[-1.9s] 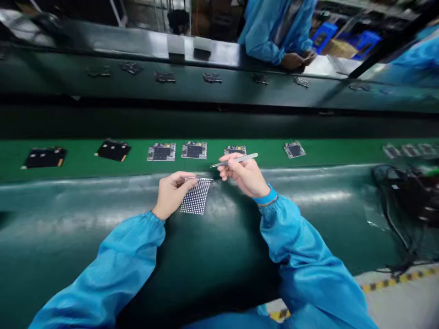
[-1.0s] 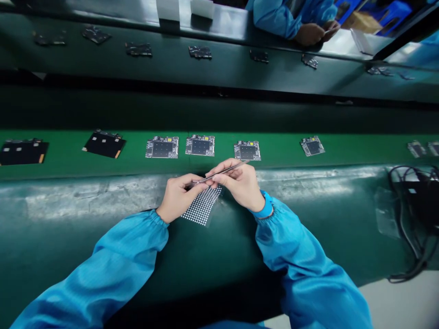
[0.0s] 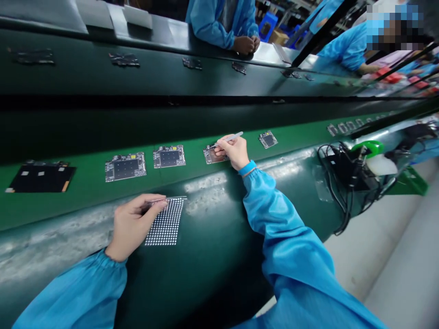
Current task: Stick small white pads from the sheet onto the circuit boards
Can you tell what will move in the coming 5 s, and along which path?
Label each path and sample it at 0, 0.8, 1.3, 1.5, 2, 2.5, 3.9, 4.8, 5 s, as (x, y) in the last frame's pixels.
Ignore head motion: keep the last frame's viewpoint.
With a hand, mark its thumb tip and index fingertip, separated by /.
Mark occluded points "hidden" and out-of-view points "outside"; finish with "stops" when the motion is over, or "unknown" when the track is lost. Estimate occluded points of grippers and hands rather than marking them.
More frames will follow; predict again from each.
metal tweezers: (226, 140) (232, 140) (241, 142) (201, 190) (191, 191) (191, 195) (196, 174) (195, 175) (204, 168)
right hand: (215, 140)/(219, 142) (221, 141)/(225, 141) (228, 142)/(226, 141) (186, 191)/(183, 184) (172, 197)/(176, 190) (170, 200)/(176, 194) (182, 184)/(184, 183) (181, 185)/(185, 183) (191, 174)/(193, 174)

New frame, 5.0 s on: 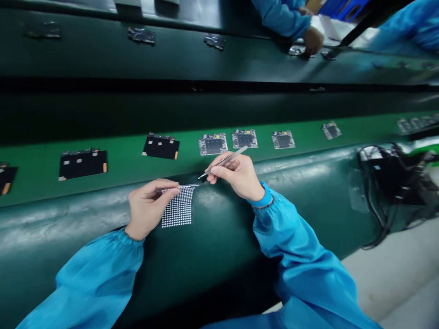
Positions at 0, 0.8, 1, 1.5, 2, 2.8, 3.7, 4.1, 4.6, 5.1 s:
metal tweezers: (224, 162) (264, 125) (265, 125) (270, 127) (262, 137) (212, 168) (265, 128) (267, 127) (272, 130) (237, 147)
circuit board with black back: (161, 147) (161, 147) (161, 147) (161, 147) (161, 147) (161, 147) (161, 147) (161, 147) (161, 147) (219, 142)
right hand: (210, 167)/(211, 167) (251, 126)/(256, 127) (252, 126)/(257, 128) (257, 128)/(261, 128) (244, 139)/(248, 138) (196, 177)/(201, 173) (250, 127)/(255, 130) (253, 129)/(257, 130) (257, 130)/(263, 130) (230, 155)/(233, 143)

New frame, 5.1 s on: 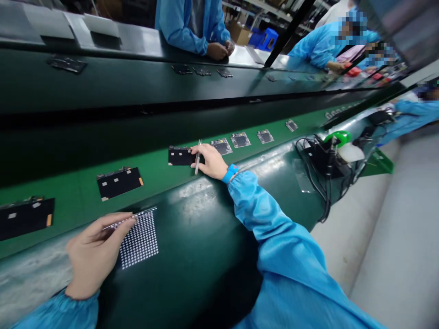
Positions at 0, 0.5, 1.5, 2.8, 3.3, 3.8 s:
sheet of small white pads: (139, 239) (119, 257) (139, 236) stops
metal tweezers: (198, 158) (153, 172) (167, 189) (169, 211) (172, 185) (169, 189)
circuit board with black back: (182, 156) (179, 166) stops
circuit board with black back: (119, 183) (126, 178) (189, 161) stops
left hand: (133, 218)/(128, 214) (114, 233)/(112, 229) (137, 214)/(137, 213) (144, 215)/(141, 213) stops
right hand: (193, 167)/(193, 156) (149, 183)/(147, 171) (153, 201)/(156, 195) (148, 218)/(150, 215) (157, 197)/(157, 195) (150, 202)/(159, 199)

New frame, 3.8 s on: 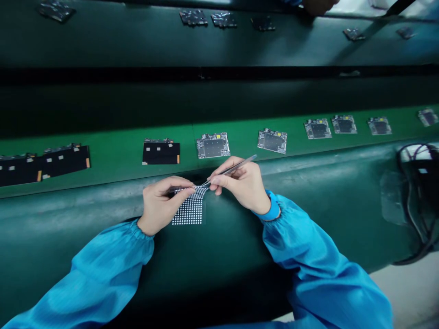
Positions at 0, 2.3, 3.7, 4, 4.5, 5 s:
metal tweezers: (229, 170) (308, 132) (272, 131) (281, 125) (286, 125) (292, 128)
right hand: (209, 179)/(215, 177) (286, 130)/(289, 133) (253, 132)/(257, 137) (266, 122)/(271, 128) (268, 124)/(274, 128) (274, 127)/(280, 129)

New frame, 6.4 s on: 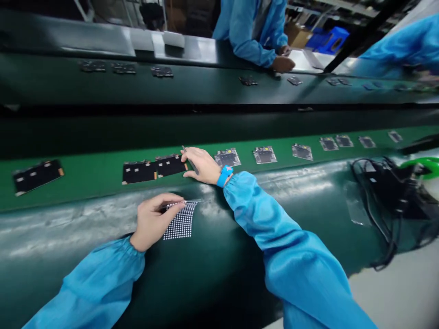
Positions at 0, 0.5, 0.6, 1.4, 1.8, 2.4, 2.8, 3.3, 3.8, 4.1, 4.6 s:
sheet of small white pads: (180, 220) (143, 240) (141, 241) (143, 240) (188, 212) (186, 214) (187, 214) (185, 217) stops
metal tweezers: (191, 161) (171, 149) (143, 152) (197, 146) (225, 171) (215, 181) (217, 180) (267, 147) (269, 147) (271, 149) (264, 160)
circuit board with black back: (171, 165) (177, 159) (192, 159) stops
circuit board with black back: (139, 172) (173, 161) (154, 165) (145, 176) stops
left hand: (181, 202)/(180, 200) (146, 219)/(145, 217) (144, 221)/(144, 219) (143, 219)/(142, 215) (189, 194)/(187, 192) (189, 195)/(188, 194) (189, 196)/(189, 194) (187, 198)/(185, 195) stops
right hand: (185, 174)/(186, 162) (172, 164)/(163, 156) (149, 170)/(138, 161) (187, 161)/(187, 149) (215, 173)/(209, 170) (206, 184)/(208, 183) (209, 180)/(212, 180) (260, 143)/(265, 146) (260, 144)/(265, 147) (262, 147)/(268, 148) (259, 154)/(254, 154)

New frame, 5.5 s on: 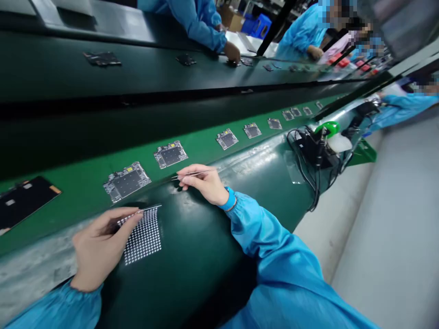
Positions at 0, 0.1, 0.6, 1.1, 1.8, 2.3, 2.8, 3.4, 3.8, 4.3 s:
metal tweezers: (195, 174) (198, 172) (196, 171) (167, 186) (164, 187) (202, 134) (206, 131) (213, 132) (171, 177) (162, 186)
right hand: (181, 179)/(180, 173) (184, 178)/(182, 172) (184, 179)/(185, 174) (146, 200)/(152, 197) (144, 202)/(149, 202) (187, 136)/(197, 135) (192, 133)/(202, 133) (198, 133)/(206, 133) (157, 185)/(165, 181) (143, 202)/(150, 196)

